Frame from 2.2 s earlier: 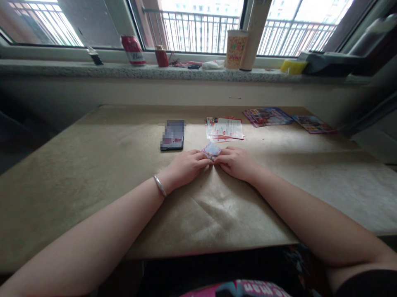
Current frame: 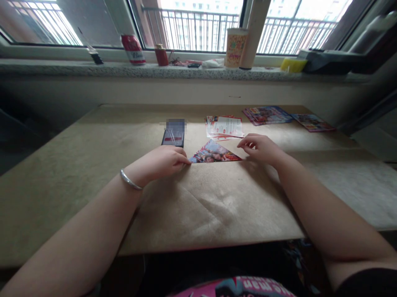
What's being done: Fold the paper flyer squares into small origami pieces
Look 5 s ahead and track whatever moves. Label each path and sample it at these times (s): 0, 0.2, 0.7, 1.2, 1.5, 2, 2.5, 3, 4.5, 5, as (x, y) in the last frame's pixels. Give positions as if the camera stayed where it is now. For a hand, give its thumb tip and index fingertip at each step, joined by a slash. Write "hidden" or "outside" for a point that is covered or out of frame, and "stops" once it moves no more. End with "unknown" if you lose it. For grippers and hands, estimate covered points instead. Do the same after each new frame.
left hand: (183, 163)/(191, 166) (188, 163)/(198, 162) (194, 163)/(204, 160) (184, 162)/(191, 165) (182, 161)/(187, 166) (194, 161)/(197, 157) (197, 160)/(199, 151) (195, 159)/(198, 152) (202, 167)/(202, 168) (202, 157)/(206, 152)
right hand: (243, 148)/(237, 149) (225, 160)/(218, 160) (222, 162)/(213, 161) (224, 161)/(214, 161) (225, 161)/(215, 161) (224, 155)/(219, 148) (225, 157)/(222, 141) (226, 155)/(219, 138) (225, 166)/(225, 169) (222, 152)/(224, 156)

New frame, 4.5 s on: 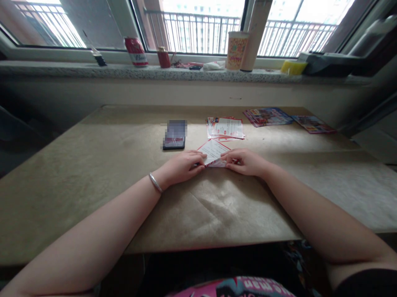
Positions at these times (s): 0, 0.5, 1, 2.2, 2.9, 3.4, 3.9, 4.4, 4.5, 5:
colorful flyer square folded into a triangle: (214, 154) (215, 155) (214, 155) (211, 159) (212, 162) (213, 164) (211, 165) (214, 171) (215, 172) (217, 169)
left hand: (204, 167)/(205, 169) (204, 158)/(209, 153) (208, 159)/(209, 149) (208, 151)/(209, 149) (209, 150)/(208, 153) (211, 153)/(210, 155) (209, 152)/(207, 157) (212, 156)/(212, 159) (213, 156)/(212, 159) (209, 158)/(211, 150)
right hand: (227, 167)/(227, 170) (224, 153)/(226, 157) (222, 152)/(224, 156) (213, 154)/(213, 152) (213, 155)/(214, 156) (212, 155)/(213, 158) (213, 157)/(212, 159) (214, 155)/(213, 155) stops

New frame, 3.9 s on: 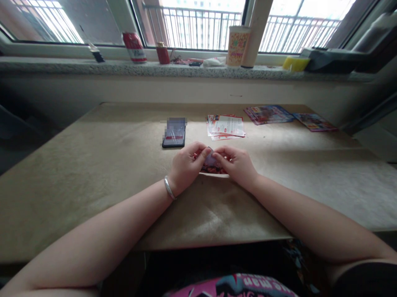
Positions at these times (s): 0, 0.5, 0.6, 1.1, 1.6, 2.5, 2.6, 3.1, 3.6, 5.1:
colorful flyer square folded into a triangle: (212, 163) (214, 170) (215, 171) (217, 168) (219, 158) (218, 151) stops
left hand: (209, 150)/(207, 155) (212, 154)/(212, 157) (213, 154)/(212, 157) (209, 157)/(211, 148) (215, 162)/(217, 157) (218, 169)/(220, 154) (219, 170)/(221, 155) (220, 173)/(218, 157) (218, 174)/(216, 158) (208, 167)/(200, 155)
right hand: (213, 156)/(212, 157) (214, 153)/(213, 153) (214, 153)/(212, 153) (216, 150)/(214, 152) (217, 144)/(216, 147) (218, 140)/(218, 142) stops

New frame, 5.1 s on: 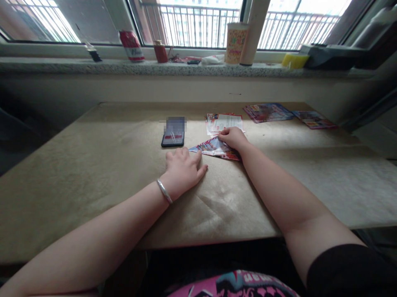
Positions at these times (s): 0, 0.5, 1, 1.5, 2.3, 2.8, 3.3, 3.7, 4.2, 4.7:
left hand: (207, 166)/(199, 154) (208, 167)/(198, 157) (211, 169)/(214, 157) (207, 156)/(211, 152) stops
right hand: (219, 137)/(219, 138) (219, 136)/(218, 137) (215, 137)/(214, 138) (213, 140)/(211, 142) (218, 159)/(210, 163) (222, 160)/(212, 164) (241, 154)/(234, 159) (251, 152)/(246, 157) (234, 151)/(227, 153) (222, 159)/(217, 161)

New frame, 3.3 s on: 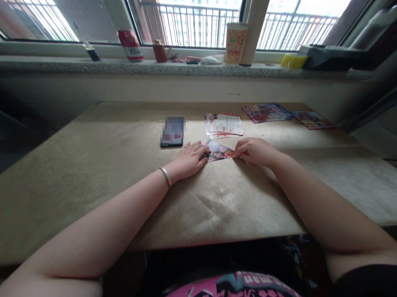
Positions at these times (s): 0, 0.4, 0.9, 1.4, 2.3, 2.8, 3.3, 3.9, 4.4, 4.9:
right hand: (239, 154)/(233, 160) (250, 152)/(245, 157) (233, 151)/(226, 153) (221, 159)/(216, 161) (217, 158)/(211, 160) (218, 159)/(212, 161) (218, 159)/(212, 161) (217, 158)/(212, 161) (223, 159)/(220, 161) (234, 158)/(231, 160)

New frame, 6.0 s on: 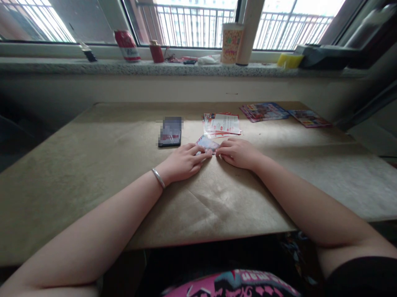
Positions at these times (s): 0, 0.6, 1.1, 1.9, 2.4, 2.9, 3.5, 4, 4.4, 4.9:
colorful flyer square folded into a triangle: (207, 148) (207, 148) (207, 147) (207, 147) (207, 147) (207, 147) (207, 152) (209, 159) (210, 160) (213, 167)
left hand: (203, 164)/(213, 155) (202, 163)/(211, 156) (201, 162)/(209, 157) (189, 155)/(188, 161) (182, 156)/(178, 164) (181, 153)/(178, 158) (197, 156)/(198, 140) (200, 158)/(197, 133) (199, 151)/(199, 153) (210, 154)/(207, 156)
right hand: (222, 156)/(216, 156) (234, 152)/(226, 156) (244, 149)/(238, 153) (226, 154)/(218, 155) (229, 153)/(221, 153) (227, 151)/(225, 149) (221, 151)/(219, 143) (224, 150)/(222, 148) (222, 146)/(220, 145) (211, 151)/(207, 148)

